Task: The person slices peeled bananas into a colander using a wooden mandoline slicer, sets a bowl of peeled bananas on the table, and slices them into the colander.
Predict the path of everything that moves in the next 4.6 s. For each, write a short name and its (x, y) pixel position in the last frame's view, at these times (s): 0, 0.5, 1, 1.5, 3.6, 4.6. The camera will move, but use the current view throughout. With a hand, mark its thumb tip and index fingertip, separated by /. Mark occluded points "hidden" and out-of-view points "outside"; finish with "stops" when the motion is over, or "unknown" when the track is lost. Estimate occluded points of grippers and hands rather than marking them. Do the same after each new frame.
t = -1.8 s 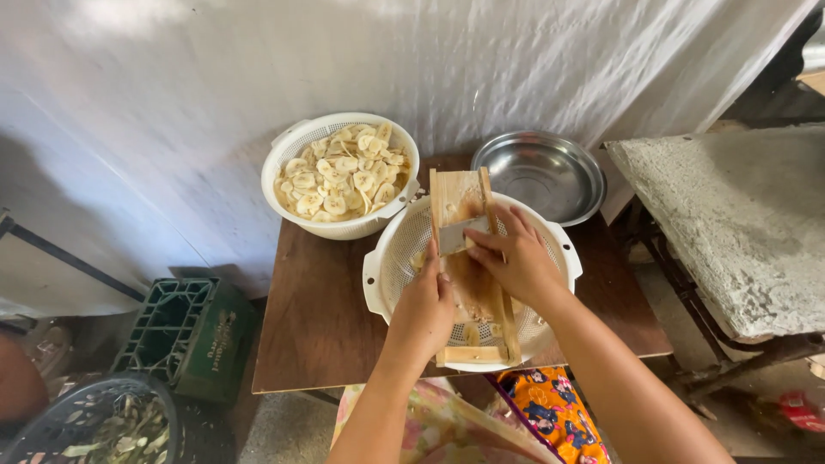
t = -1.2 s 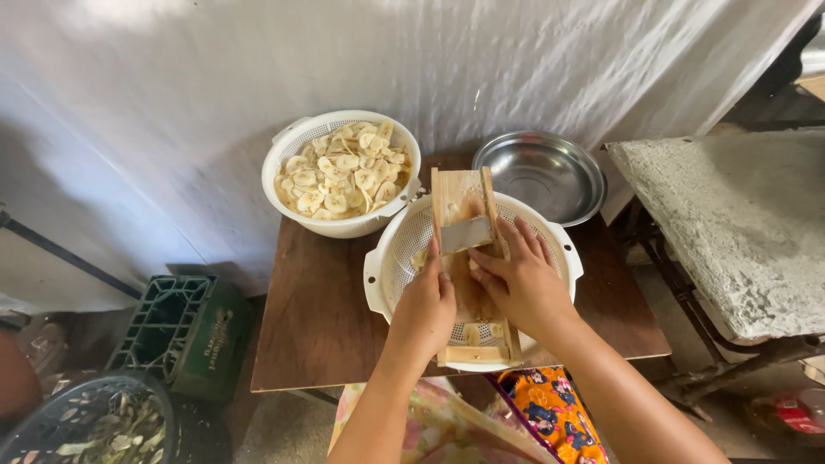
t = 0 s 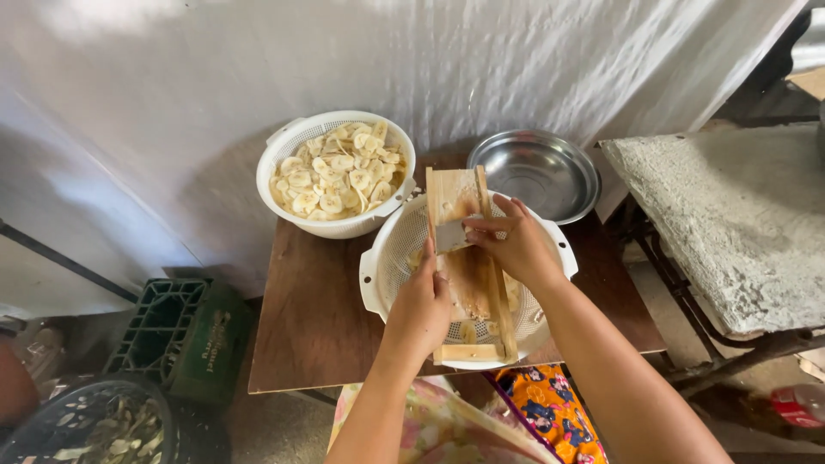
left hand: (439, 275)/(424, 240) (440, 274)/(422, 235) (438, 270)/(422, 232) (435, 267)/(419, 230) (274, 443)/(267, 416) (253, 390)/(251, 370)
right hand: (472, 239)/(471, 223) (474, 257)/(467, 238) (466, 246)/(460, 229) (468, 247)/(465, 231) (481, 234)/(481, 227) (469, 234)/(477, 215)

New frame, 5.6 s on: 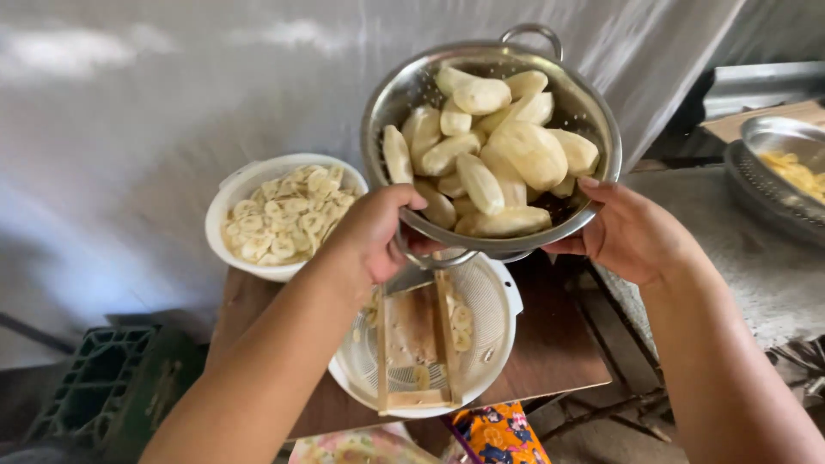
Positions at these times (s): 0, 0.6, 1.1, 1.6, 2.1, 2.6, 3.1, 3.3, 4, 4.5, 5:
metal colander of peeled bananas: (490, 144) (503, 156) (493, 195) (478, 207) (450, 222) stops
white plastic colander with a few banana slices: (420, 329) (420, 329) (420, 329) (394, 355) (403, 343) (380, 345) stops
peeled banana: hidden (527, 210) (527, 210) (527, 210) (499, 231) (388, 270) (343, 352) (366, 372) (325, 361) (329, 314) (352, 311)
left hand: (419, 194)/(434, 203) (461, 190)/(467, 194) (388, 253)/(362, 205) (301, 344)/(297, 301) (313, 336)/(293, 298) (383, 333)/(356, 297) (389, 357)/(363, 311) (390, 365)/(366, 321) (396, 347)/(369, 308) (387, 339)/(367, 304) (381, 337)/(365, 296)
right hand: (585, 176)/(543, 178) (562, 199)/(542, 204) (548, 223)/(536, 224) (542, 225)/(537, 237) (528, 234)/(533, 217) (488, 242)/(477, 218) (436, 348)/(428, 302) (438, 376)/(435, 326) (421, 330)/(422, 300) (405, 285)/(412, 265) (409, 289)/(416, 269)

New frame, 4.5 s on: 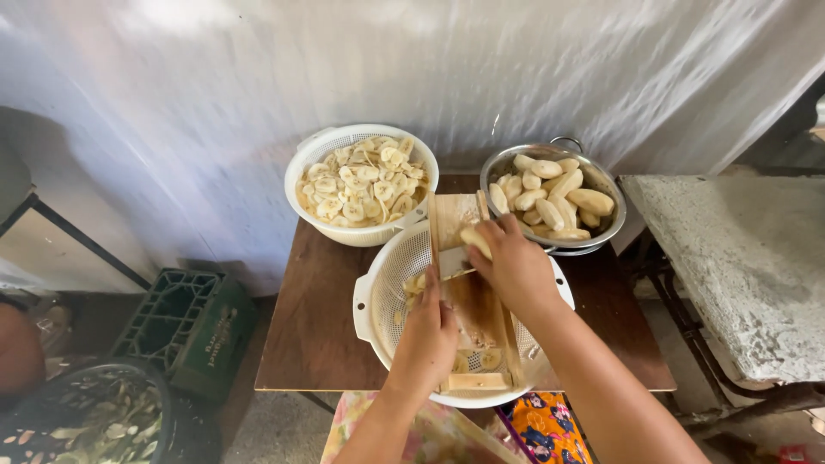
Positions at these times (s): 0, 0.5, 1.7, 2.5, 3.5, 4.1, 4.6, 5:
wooden mandoline slicer: (469, 291) (467, 283) (470, 273) (487, 290) (487, 286) (481, 280) (488, 286) (488, 291)
peeled banana: (477, 241) (485, 244) (618, 233) (500, 248) (493, 316) (495, 291) (503, 327) (504, 256)
left hand: (445, 300)/(427, 264) (440, 297)/(427, 257) (448, 283)/(434, 250) (462, 301)/(448, 263) (460, 299)/(443, 258) (457, 294)/(444, 253) (463, 303)/(449, 259) (465, 305)/(453, 265)
right hand: (471, 251)/(480, 233) (473, 255)/(482, 237) (627, 235)/(610, 232) (496, 254)/(510, 238) (492, 316)/(498, 292) (491, 301)/(497, 270) (498, 333)/(508, 306) (498, 272)/(508, 253)

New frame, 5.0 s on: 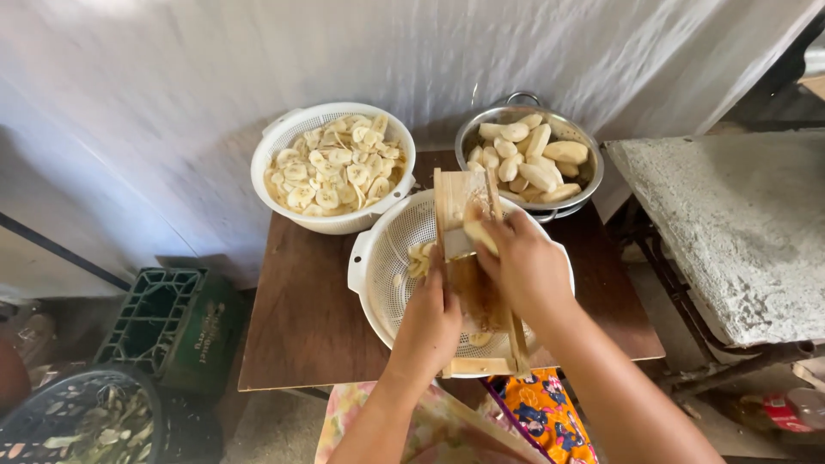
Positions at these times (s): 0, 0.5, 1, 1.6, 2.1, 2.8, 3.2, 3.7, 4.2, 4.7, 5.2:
wooden mandoline slicer: (473, 271) (472, 275) (470, 271) (406, 236) (402, 235) (391, 220) (396, 235) (400, 238) (409, 233) (438, 254) (473, 266)
peeled banana: (481, 236) (475, 216) (474, 209) (485, 231) (494, 247) (485, 296) (482, 308) (479, 322) (476, 323) (510, 258) (491, 283)
left hand: (449, 288)/(434, 248) (449, 288)/(431, 246) (445, 288)/(431, 248) (365, 249)/(382, 217) (359, 246)/(371, 213) (350, 242)/(357, 204) (352, 256)/(361, 214) (356, 256)/(365, 216) (369, 251)/(376, 212) (407, 269)/(397, 230) (450, 293)/(426, 247)
right hand: (480, 250)/(488, 230) (473, 227)/(476, 205) (473, 215)/(478, 192) (506, 252)/(513, 247) (484, 254)/(487, 240) (494, 282)/(488, 279) (424, 294)/(413, 284) (461, 265)/(457, 262) (497, 325)/(474, 306) (529, 253)/(520, 244) (501, 293)/(503, 257)

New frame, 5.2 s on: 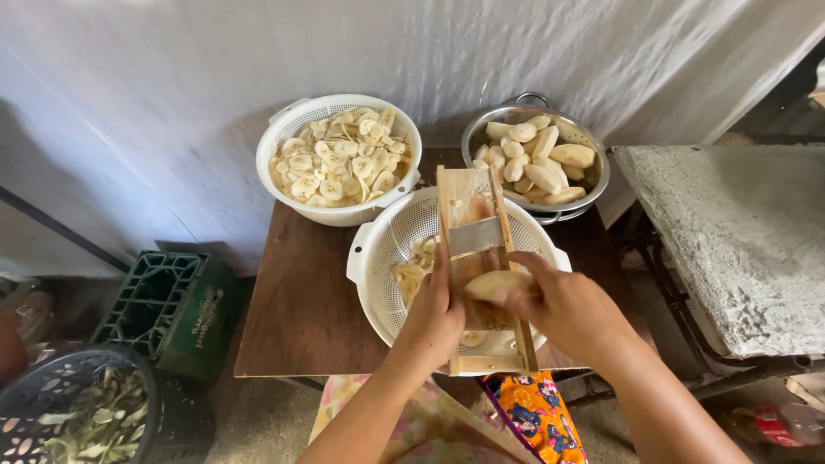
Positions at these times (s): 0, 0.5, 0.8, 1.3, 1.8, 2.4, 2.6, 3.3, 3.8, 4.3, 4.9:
wooden mandoline slicer: (480, 268) (477, 268) (474, 266) (475, 260) (481, 266) (486, 267) (481, 273) (482, 281) (474, 279) (451, 246) (455, 252)
peeled banana: (499, 286) (494, 269) (481, 255) (483, 268) (488, 306) (497, 278) (491, 204) (493, 257) (498, 210) (570, 232) (511, 256)
left hand: (455, 293)/(434, 246) (454, 292)/(433, 247) (451, 288)/(432, 240) (451, 283)/(432, 238) (454, 285)/(435, 241) (460, 292)/(443, 243) (460, 290)/(441, 247) (461, 297)/(441, 254) (444, 286)/(435, 246) (417, 251)/(435, 227) (415, 262)/(439, 243)
right hand: (507, 297)/(511, 261) (497, 289)/(496, 252) (486, 269)/(488, 240) (483, 275)/(490, 244) (485, 311)/(495, 270) (491, 287)/(502, 261) (483, 216)/(495, 199) (487, 269)/(502, 245) (509, 193)/(513, 185) (600, 220)/(572, 218) (516, 238)/(506, 224)

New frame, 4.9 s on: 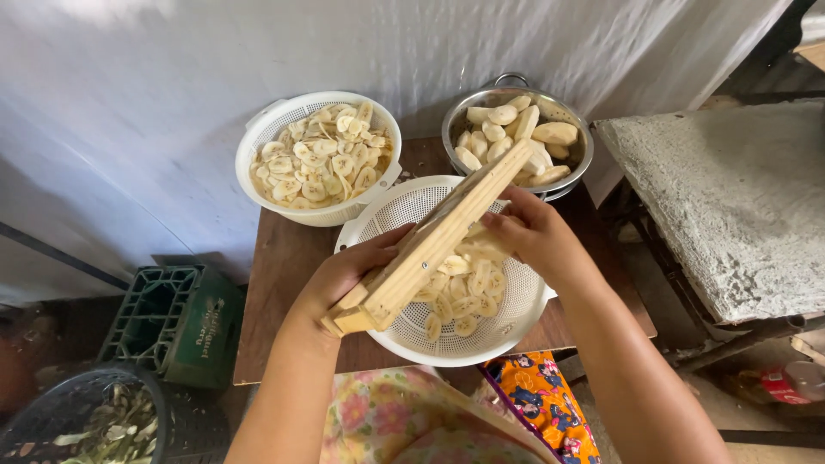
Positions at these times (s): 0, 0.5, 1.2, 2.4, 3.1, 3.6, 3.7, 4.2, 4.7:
wooden mandoline slicer: (432, 237) (407, 223) (470, 271) (465, 264) (468, 263) (478, 261) (475, 267) (475, 265) (416, 238)
peeled banana: (487, 236) (486, 257) (511, 253) (474, 294) (474, 222) (488, 259) (484, 210) (485, 233) (525, 220)
left hand: (391, 252)/(416, 230) (368, 239)/(393, 212) (443, 290)/(429, 234) (440, 291)/(419, 240) (444, 284)/(425, 239) (448, 288)/(430, 239) (449, 286)/(430, 240) (451, 295)/(431, 247) (378, 256)/(392, 228)
right hand: (493, 217)/(483, 205) (488, 249)/(495, 244) (517, 277)/(513, 237) (472, 310)/(473, 263) (472, 242)/(475, 207) (486, 278)/(489, 239) (480, 233)/(484, 201) (484, 259)/(488, 224) (544, 190)/(515, 197)

